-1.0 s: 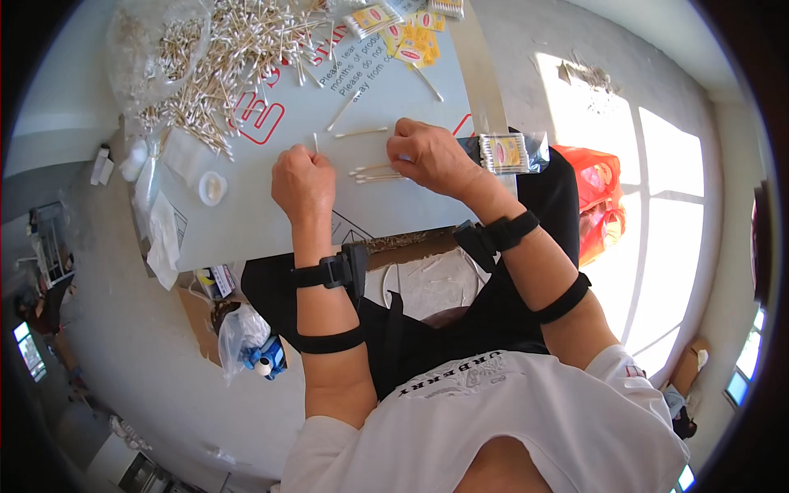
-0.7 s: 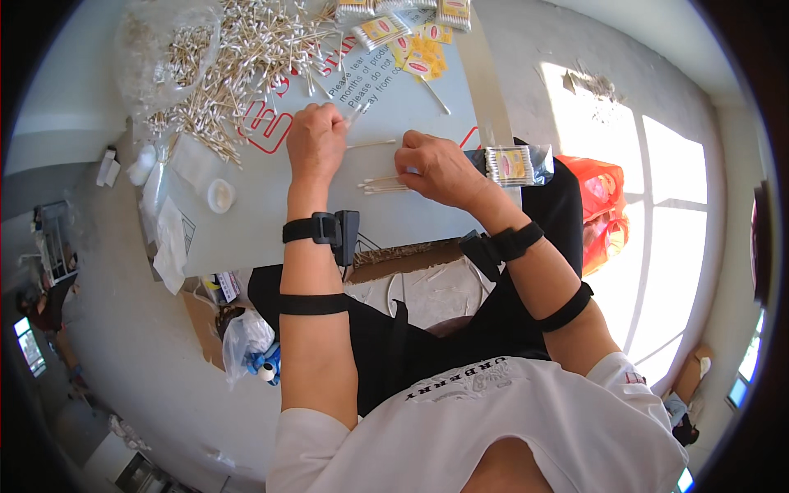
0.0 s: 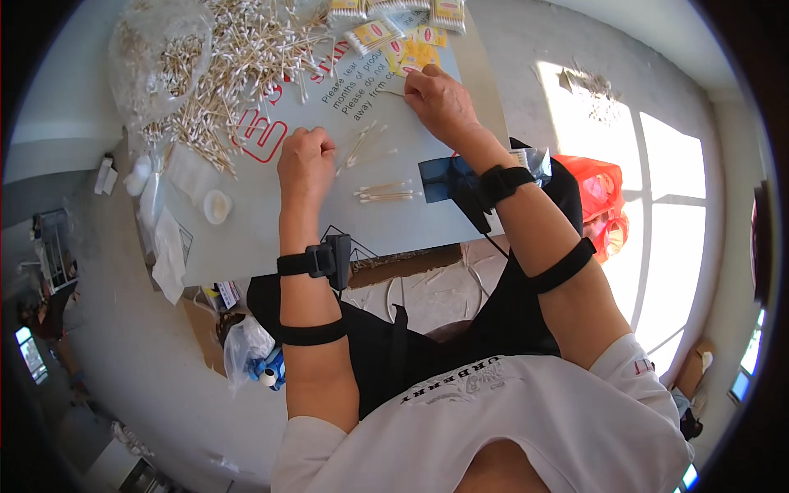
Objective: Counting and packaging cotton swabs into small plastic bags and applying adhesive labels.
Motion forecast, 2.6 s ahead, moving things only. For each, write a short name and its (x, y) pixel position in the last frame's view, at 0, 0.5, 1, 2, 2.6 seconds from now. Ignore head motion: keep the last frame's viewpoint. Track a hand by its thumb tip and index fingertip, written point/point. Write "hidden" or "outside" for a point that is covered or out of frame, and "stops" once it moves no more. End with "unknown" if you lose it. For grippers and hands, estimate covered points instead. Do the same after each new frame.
cotton swab: (398, 94) (398, 93) (389, 127) hidden hidden
cotton swab: (302, 84) (302, 84) (302, 84) (374, 136) (401, 201)
small bunch of cotton swabs: (386, 192) (386, 192) (386, 192) (385, 182) (396, 178)
left hand: (326, 150)/(326, 145) (334, 150)/(328, 140) (315, 119)/(307, 119) (381, 177)/(352, 137) (386, 196)/(375, 154)
right hand: (411, 96)/(414, 92) (409, 120)/(414, 103) (401, 123)/(405, 119) (390, 127)/(396, 125) (403, 201)/(397, 190)

